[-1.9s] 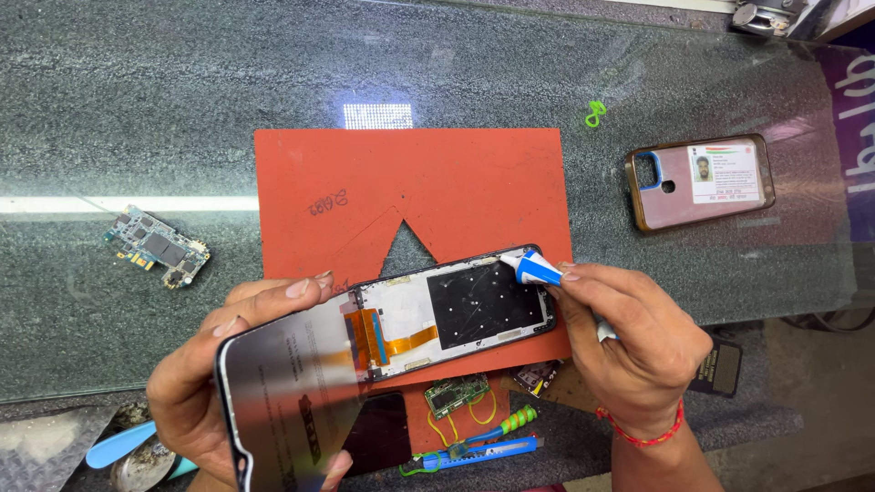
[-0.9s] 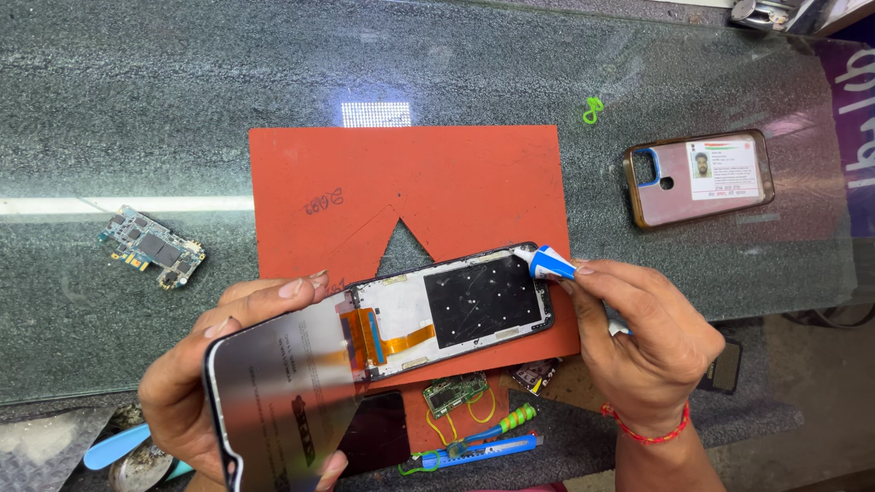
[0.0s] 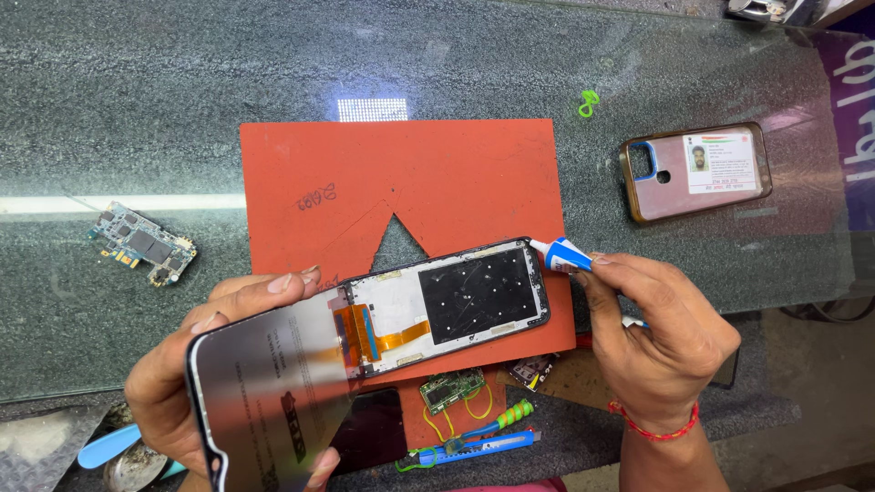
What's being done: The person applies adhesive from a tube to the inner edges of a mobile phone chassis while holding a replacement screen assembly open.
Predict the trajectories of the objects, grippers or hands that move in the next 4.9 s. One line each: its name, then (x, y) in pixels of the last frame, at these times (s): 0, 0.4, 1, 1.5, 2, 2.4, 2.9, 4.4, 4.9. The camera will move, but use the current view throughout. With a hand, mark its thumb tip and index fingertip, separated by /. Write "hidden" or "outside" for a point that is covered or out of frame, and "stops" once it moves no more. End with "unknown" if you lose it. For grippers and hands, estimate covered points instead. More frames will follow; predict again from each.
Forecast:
blue and white adhesive tube: (588, 273) (596, 275) (600, 282) (603, 289) (662, 283) (648, 319) (633, 326) (631, 342) (646, 333)
left hand: (332, 442)/(205, 330) (335, 437)/(210, 333) (339, 435)/(211, 331) (340, 425)/(217, 338) (337, 419)/(209, 330) (343, 427)/(215, 325) (341, 427)/(221, 332) (345, 410)/(222, 326) (349, 412)/(225, 329)
right hand: (587, 265)/(604, 258) (593, 265)/(612, 262) (595, 271)/(614, 265) (599, 283)/(617, 277) (646, 273)/(674, 265) (627, 317)/(654, 309) (611, 320)/(639, 311) (612, 338)/(635, 324) (625, 338)/(645, 312)

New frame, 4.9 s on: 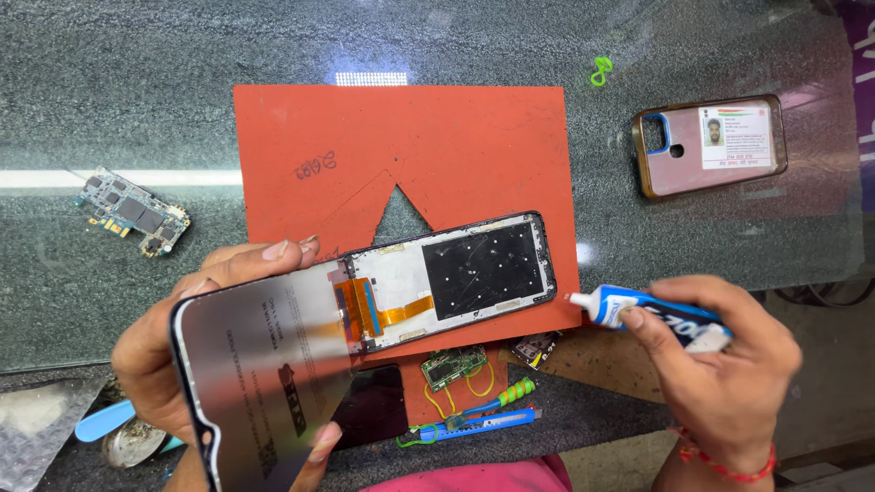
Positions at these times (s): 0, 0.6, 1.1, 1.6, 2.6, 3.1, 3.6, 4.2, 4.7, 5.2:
opened phone with attached screen: (361, 313) (357, 313) (353, 314) (330, 339) (325, 338) (329, 335) (329, 336) (333, 335) stops
blue and white adhesive tube: (655, 316) (592, 361) (595, 328) (451, 336) (451, 334) (457, 333) (469, 334) (482, 330) (497, 328) (512, 325)
left hand: (344, 396)/(207, 307) (340, 403)/(199, 311) (339, 409)/(195, 314) (341, 448)/(199, 310) (340, 451)/(196, 311) (340, 441)/(203, 315) stops
right hand: (632, 320)/(655, 294) (587, 353)/(564, 285) (595, 326)/(593, 297) (443, 349)/(443, 322) (445, 348)/(445, 322) (451, 349)/(451, 323) (467, 344)/(464, 321) (479, 341)/(480, 316) (492, 339)/(494, 314) (510, 334)/(513, 309)

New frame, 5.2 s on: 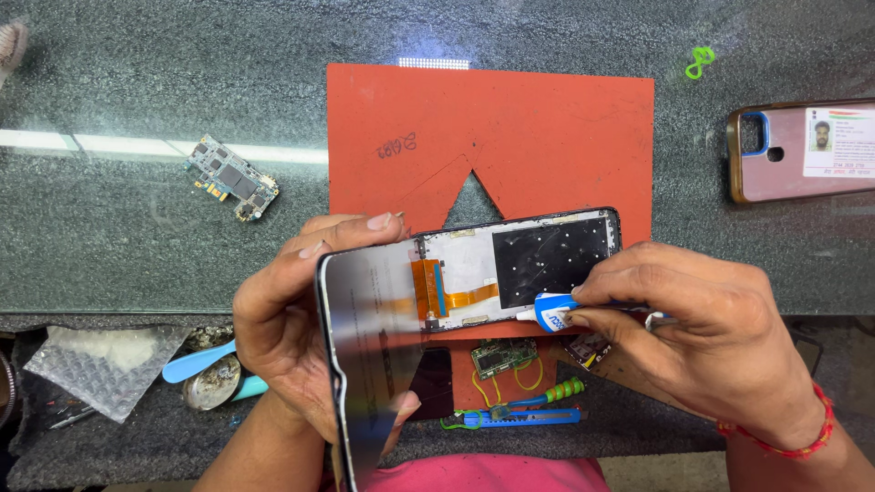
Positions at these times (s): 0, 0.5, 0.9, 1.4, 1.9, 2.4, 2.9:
blue and white adhesive tube: (588, 310) (601, 309) (615, 309) (635, 307) (651, 305) (674, 306) (691, 307)
left hand: (421, 396)/(315, 259) (416, 395)/(313, 258) (414, 394)/(308, 264) (425, 385)/(316, 264) (417, 380)/(304, 266) (413, 377)/(299, 262) (410, 377)/(294, 255)
right hand: (583, 319)/(591, 294) (598, 318)/(605, 292) (610, 317)/(615, 291) (628, 313)/(631, 286) (642, 313)/(645, 287) (666, 312)/(669, 289) (681, 313)/(690, 288)

